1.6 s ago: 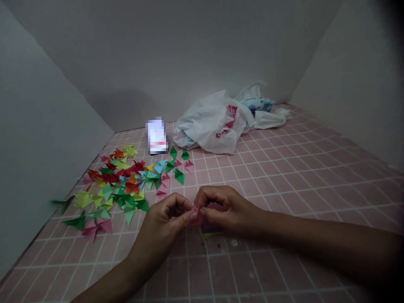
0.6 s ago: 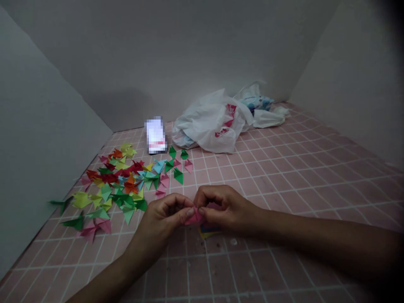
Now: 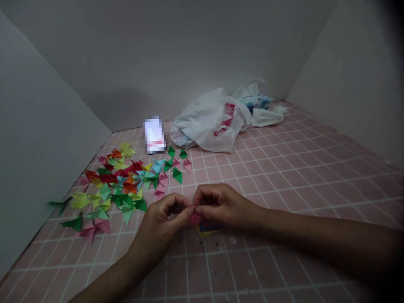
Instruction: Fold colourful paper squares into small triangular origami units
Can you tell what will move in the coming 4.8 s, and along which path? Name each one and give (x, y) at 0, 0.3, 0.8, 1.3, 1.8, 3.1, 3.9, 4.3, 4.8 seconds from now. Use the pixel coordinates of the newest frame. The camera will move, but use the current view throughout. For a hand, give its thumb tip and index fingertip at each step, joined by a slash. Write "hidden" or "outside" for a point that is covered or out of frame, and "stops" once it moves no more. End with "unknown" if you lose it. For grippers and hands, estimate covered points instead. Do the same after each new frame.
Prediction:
left hand: (194, 208)/(192, 213) (192, 206)/(191, 209) (194, 208)/(193, 217) (194, 208)/(191, 211) (192, 208)/(190, 212) (191, 205)/(187, 209) (192, 204)/(189, 208) (193, 207)/(190, 211) (190, 200)/(193, 209)

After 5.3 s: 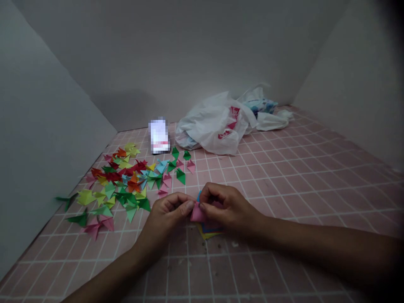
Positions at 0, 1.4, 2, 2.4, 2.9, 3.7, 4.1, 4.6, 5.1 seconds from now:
small folded pink paper: (197, 213) (198, 212) (198, 213) (196, 208) (196, 208) (198, 203) (196, 204) stops
left hand: (195, 201)/(196, 207) (195, 203)/(191, 208) (195, 202)/(192, 207) (191, 199)/(189, 207) (188, 200)/(186, 208) (196, 201)/(196, 208) (199, 206)/(195, 214) (192, 201)/(190, 203) (192, 203)/(190, 201)
right hand: (200, 207)/(204, 210) (191, 213)/(202, 217) (192, 211)/(206, 214) (191, 217)/(203, 217) (191, 215)/(207, 217) (197, 201)/(205, 208) stops

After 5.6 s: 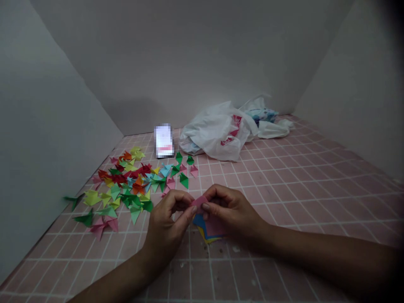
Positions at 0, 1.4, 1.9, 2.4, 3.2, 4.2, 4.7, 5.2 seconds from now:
left hand: (193, 205)/(193, 206) (193, 205)/(189, 205) (194, 206)/(195, 207) (196, 208)/(200, 209) (196, 208)/(199, 210) (196, 208)/(199, 209) (197, 209)/(201, 210) (196, 211)/(201, 213)
right hand: (202, 205)/(205, 207) (202, 203)/(207, 205) (202, 206)/(206, 207) (202, 209)/(203, 213) (202, 209)/(200, 213) (204, 203)/(206, 216) (204, 205)/(206, 217) (201, 212)/(203, 217)

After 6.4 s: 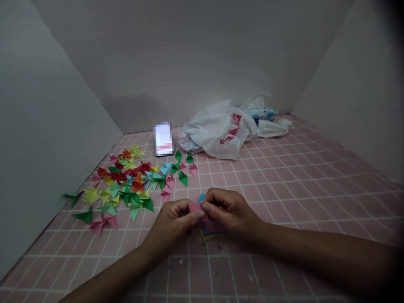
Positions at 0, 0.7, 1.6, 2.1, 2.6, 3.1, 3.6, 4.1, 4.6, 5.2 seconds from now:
small folded pink paper: (196, 210) (199, 215) (198, 218) (200, 213) (202, 213) (202, 212) (206, 222) (204, 215) (203, 214) (203, 211)
left hand: (206, 212)/(201, 220) (200, 206)/(195, 218) (205, 220)/(205, 229) (203, 214)/(198, 224) (205, 214)/(198, 221) (207, 214)/(202, 227) (210, 222)/(204, 234) (208, 215)/(204, 218) (205, 214)/(200, 219) (205, 214)/(200, 214)
right hand: (204, 205)/(208, 215) (200, 203)/(207, 211) (204, 211)/(211, 224) (200, 220)/(210, 223) (204, 217)/(213, 225) (208, 213)/(215, 223) (210, 217)/(218, 230) (210, 213)/(214, 224) (213, 209)/(213, 209) (210, 216)/(215, 214)

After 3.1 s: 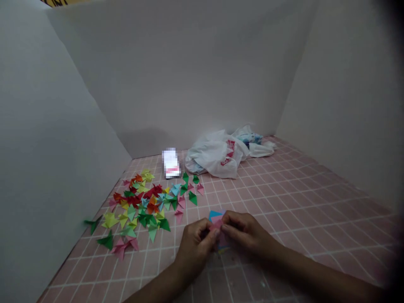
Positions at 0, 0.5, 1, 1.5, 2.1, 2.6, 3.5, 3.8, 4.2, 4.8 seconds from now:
small folded pink paper: (216, 226) (221, 235) (218, 229) (218, 228) (217, 226) (220, 229) (221, 224) (218, 221) (218, 222) (217, 225)
left hand: (220, 227)/(217, 240) (224, 234)/(220, 246) (221, 229)/(218, 232) (219, 227)/(215, 233) (219, 227)/(214, 229) (218, 226)/(215, 225) (220, 227)/(217, 221) (215, 222)/(213, 217) (220, 228)/(214, 219) (216, 226)/(213, 221)
right hand: (221, 227)/(227, 236) (223, 230)/(231, 242) (223, 227)/(227, 236) (225, 223)/(225, 223) (223, 229)/(227, 227) (225, 226)/(224, 226) (224, 219)/(227, 222) (222, 227)/(221, 221) (223, 221)/(223, 221) (221, 239)/(219, 222)

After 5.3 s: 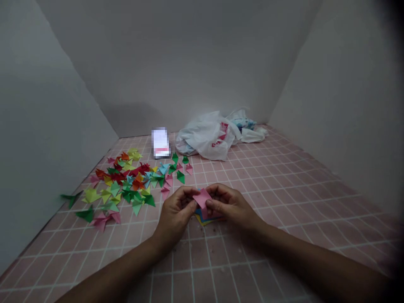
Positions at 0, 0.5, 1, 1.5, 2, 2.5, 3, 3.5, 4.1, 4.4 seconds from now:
left hand: (199, 201)/(198, 193) (199, 201)/(197, 195) (198, 199)/(197, 199) (202, 200)/(201, 200) (203, 200)/(202, 199) (203, 200)/(202, 198) (203, 201)/(202, 200) (201, 205)/(204, 206) stops
right hand: (204, 203)/(203, 196) (203, 208)/(202, 197) (205, 199)/(206, 198) (205, 198)/(208, 200) (205, 198)/(207, 200) (206, 197)/(208, 201) (205, 198)/(209, 204) (206, 202)/(207, 206) stops

